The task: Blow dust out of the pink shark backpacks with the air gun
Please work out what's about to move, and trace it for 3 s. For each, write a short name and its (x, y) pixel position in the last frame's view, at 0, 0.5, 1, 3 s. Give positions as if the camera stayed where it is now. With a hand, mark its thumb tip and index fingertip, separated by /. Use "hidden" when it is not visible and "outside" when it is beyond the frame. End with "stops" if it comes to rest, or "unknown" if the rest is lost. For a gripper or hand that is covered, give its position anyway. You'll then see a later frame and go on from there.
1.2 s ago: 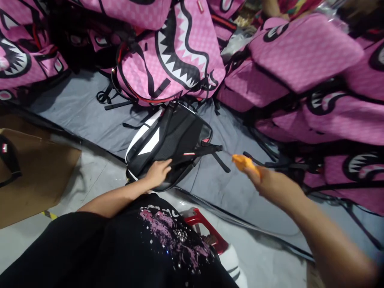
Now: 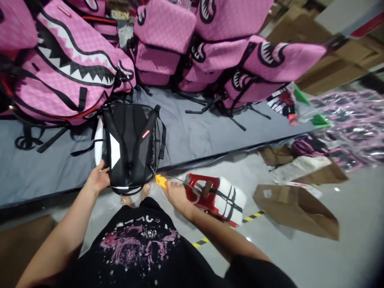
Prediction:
left hand: (105, 161)/(116, 163) (105, 159)/(119, 160) (101, 160)/(122, 162) (135, 192)/(138, 172)

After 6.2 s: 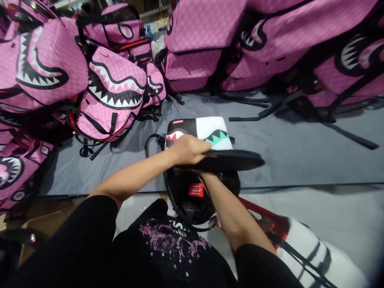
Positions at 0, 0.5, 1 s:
black and white shark backpack: (199, 166) (182, 152) (188, 150)
left hand: (211, 159)/(205, 159) (199, 139)/(190, 147) (210, 137)/(197, 144)

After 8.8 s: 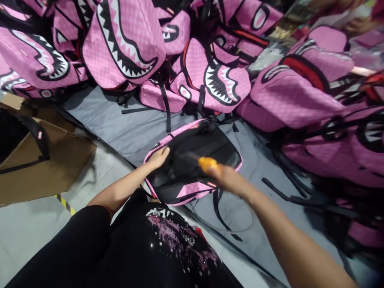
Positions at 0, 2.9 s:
pink shark backpack: (192, 162) (192, 154)
left hand: (170, 152)/(171, 152) (162, 140)/(172, 153)

